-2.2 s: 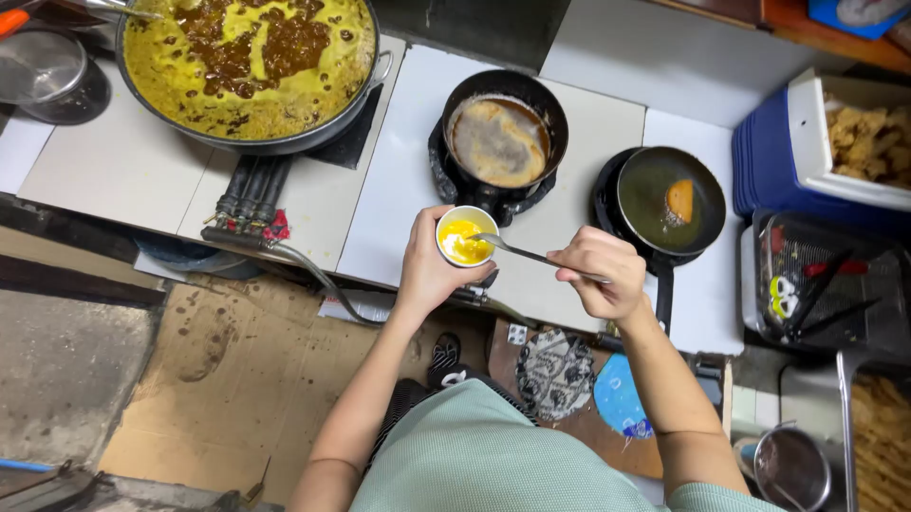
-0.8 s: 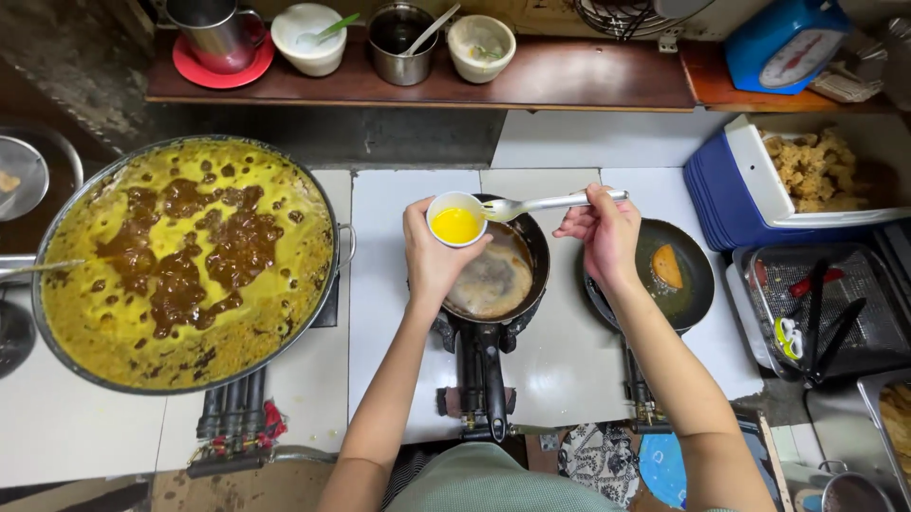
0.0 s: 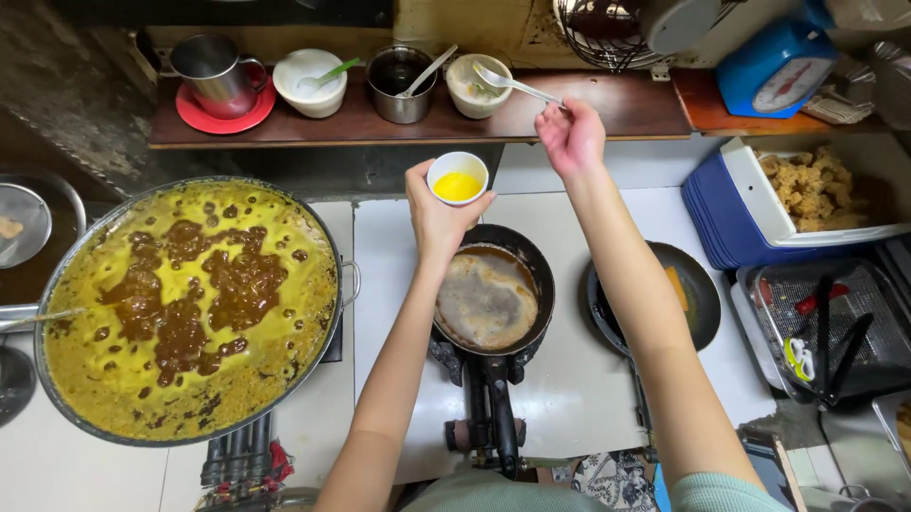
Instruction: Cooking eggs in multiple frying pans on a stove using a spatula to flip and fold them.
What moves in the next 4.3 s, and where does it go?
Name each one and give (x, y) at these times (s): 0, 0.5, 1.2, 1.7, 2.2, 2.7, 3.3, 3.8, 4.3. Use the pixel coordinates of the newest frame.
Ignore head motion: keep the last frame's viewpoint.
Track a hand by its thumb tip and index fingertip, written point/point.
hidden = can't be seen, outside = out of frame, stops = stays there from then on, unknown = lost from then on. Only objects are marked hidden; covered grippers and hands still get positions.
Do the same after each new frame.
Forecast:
paper cup: (457, 179) (460, 209) (445, 174) (500, 225) (600, 359) (671, 495) outside outside outside
metal fork: (521, 87) (482, 72) (525, 83) (531, 235) (634, 382) outside outside outside outside
black tongs: (836, 346) (836, 346) (836, 346) (836, 346) (836, 346) (836, 346) (836, 346) (841, 341) (810, 356)
left hand: (491, 198)/(432, 162) (493, 228)/(436, 195) (478, 191)/(423, 165) (526, 254)/(483, 206) (625, 401)/(593, 328) outside/(664, 467) outside outside outside
right hand: (565, 98)/(561, 104) (501, 39)/(503, 59) (556, 68)/(550, 83) (528, 223)/(529, 239) (632, 372)/(633, 384) outside (820, 454)/(832, 443) (808, 358)/(843, 364) (797, 416)/(819, 385)

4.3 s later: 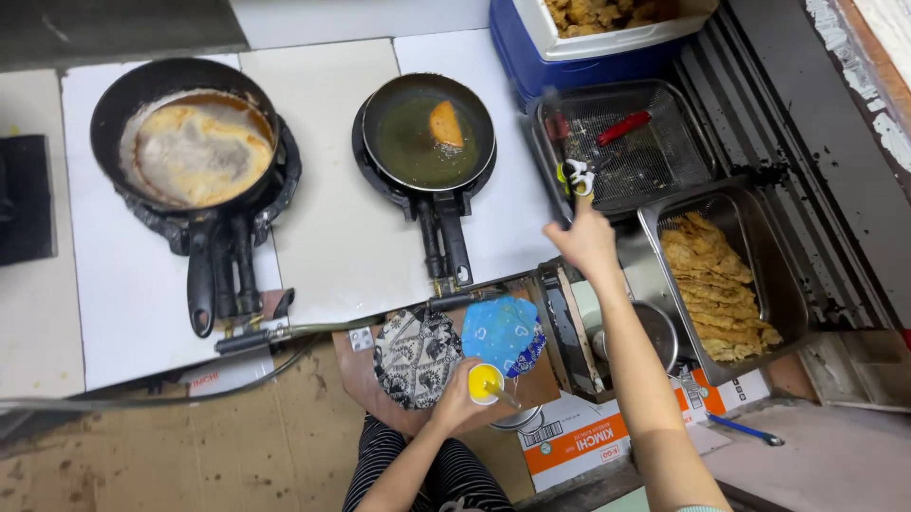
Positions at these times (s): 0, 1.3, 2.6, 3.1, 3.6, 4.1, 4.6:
black tongs: (565, 164) (495, 216) (488, 165) (487, 176) (509, 188) (506, 214) (539, 194)
orange fried patty: (446, 125) (447, 134) (440, 127) (434, 135) (464, 104) (458, 127) (509, 97)
left hand: (499, 403)/(481, 359) (502, 408)/(482, 352) (428, 305)/(417, 303) (422, 294)/(412, 294) (443, 281)/(429, 286) (453, 293)/(442, 293) (453, 291)/(444, 290)
right hand: (553, 226)/(580, 195) (520, 231)/(488, 235) (518, 213)/(528, 184) (515, 226)/(525, 195) (522, 228)/(514, 233) (527, 241)/(507, 244) (560, 234)/(541, 237)

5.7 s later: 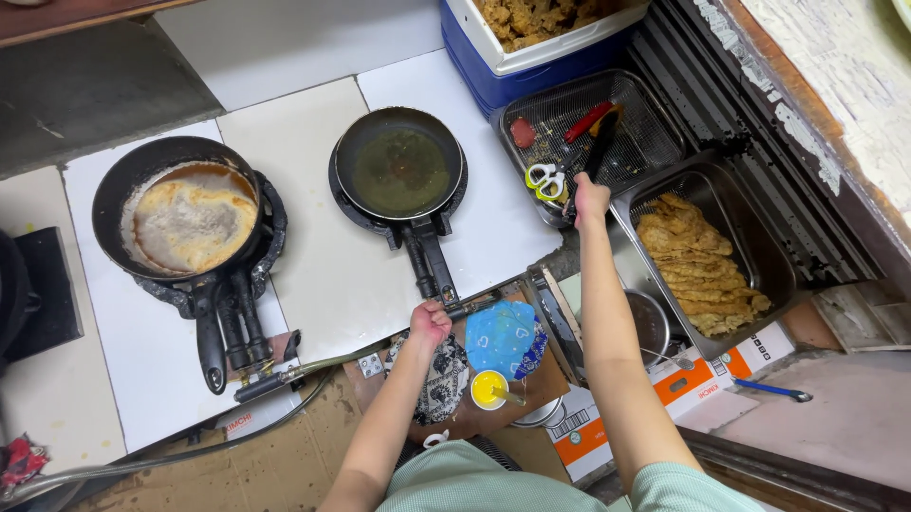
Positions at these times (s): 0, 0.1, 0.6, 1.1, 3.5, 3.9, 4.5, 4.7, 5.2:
black tongs: (594, 156) (595, 159) (573, 199) (569, 200) (596, 171) stops
small shallow black frying pan: (399, 164) (399, 164) (399, 164) (399, 164) (399, 164) (399, 164) (409, 171) (399, 158) (293, 142)
steel mug with handle: hidden hidden hidden hidden hidden hidden (159, 234) (145, 213) (185, 209)
left hand: (438, 302)/(429, 304) (438, 302)/(428, 305) (509, 298)/(530, 319) (524, 287)/(533, 291) outside unknown
right hand: (574, 175)/(575, 185) (571, 175)/(579, 185) (566, 227)/(553, 234) (560, 214)/(543, 223) (532, 254)/(541, 251) (441, 246)/(470, 250) (435, 267)/(433, 268) (432, 263)/(429, 263) (359, 257)/(357, 256)

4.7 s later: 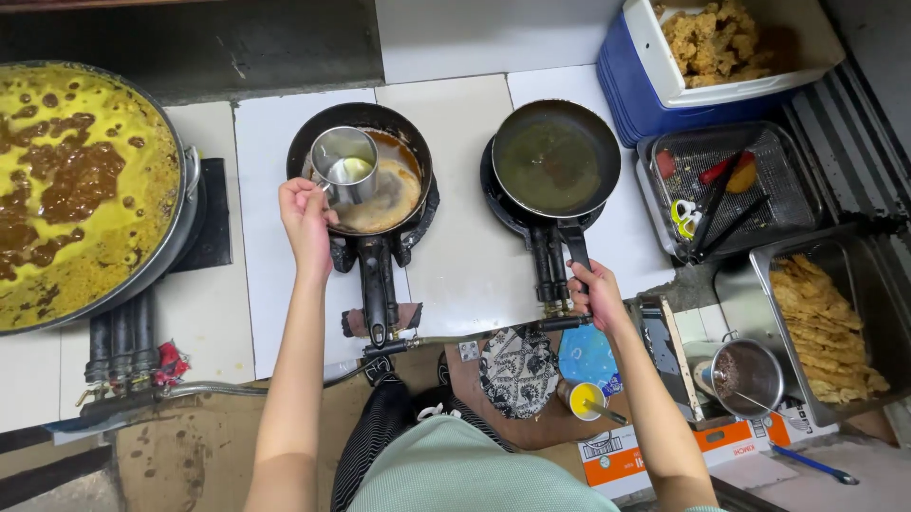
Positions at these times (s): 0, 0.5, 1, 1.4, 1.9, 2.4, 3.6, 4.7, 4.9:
small shallow black frying pan: (555, 159) (478, 127) (419, 107) (417, 101) (413, 97) (407, 96) (394, 89) (413, 117) (412, 121)
steel mug with handle: (344, 164) (363, 166) (352, 165) (352, 164) (358, 169) (357, 170) (363, 173) (351, 172) (347, 172)
left hand: (315, 192)/(309, 186) (337, 180)/(329, 176) (331, 176)/(322, 173) (336, 173)/(327, 170) (340, 174)/(331, 172) (339, 174)/(330, 174) (339, 176)/(330, 179) (323, 179)/(317, 184) (319, 182)/(314, 187)
right hand: (573, 264)/(568, 263) (531, 245)/(525, 244) (488, 227)/(484, 225) (486, 222)/(481, 219) (486, 221)/(481, 217) (484, 221)/(479, 217) (485, 222)/(484, 205) (483, 228)/(475, 229) (480, 229)/(473, 231)

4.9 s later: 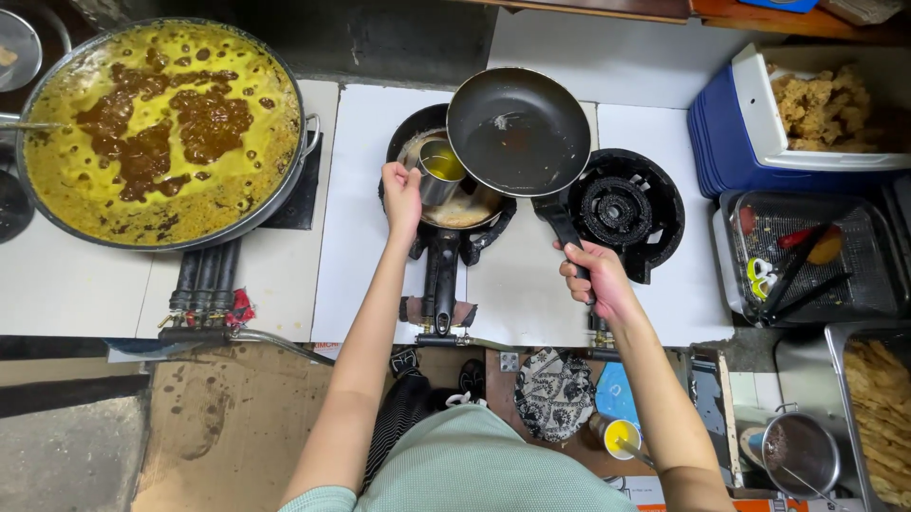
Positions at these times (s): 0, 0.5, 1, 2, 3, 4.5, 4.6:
small shallow black frying pan: (518, 132) (528, 126) (530, 132) (630, 197) (626, 183) stops
steel mug with handle: (440, 168) (439, 172) (450, 168) (456, 149) (405, 91) hidden hidden
left hand: (412, 172)/(406, 175) (409, 175)/(402, 177) (417, 171)/(408, 172) (423, 153)/(410, 155) (360, 89)/(346, 92) unknown
right hand: (565, 245)/(555, 246) (567, 245)/(559, 243) (571, 247)/(562, 246) (627, 289)/(619, 289) (674, 269)/(697, 254) (663, 344)/(680, 329) (642, 356)/(649, 339)

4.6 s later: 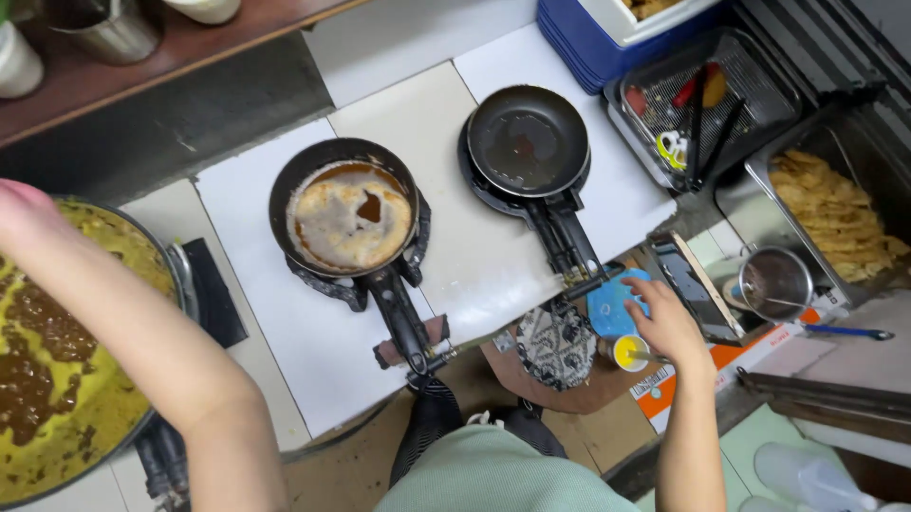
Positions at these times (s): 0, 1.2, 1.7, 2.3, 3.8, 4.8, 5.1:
paper cup: (628, 353) (623, 346) (596, 312) (525, 145) (504, 113) (491, 86) (514, 86)
metal fork: (648, 357) (645, 345) (639, 313) (558, 157) (529, 108) (570, 88) (564, 87)
right hand: (629, 302)/(627, 282) (671, 356)/(664, 354) (685, 322)/(679, 325) (577, 151)/(576, 153) (541, 101)/(535, 103) (616, 93)/(600, 86) (589, 94)/(573, 82)

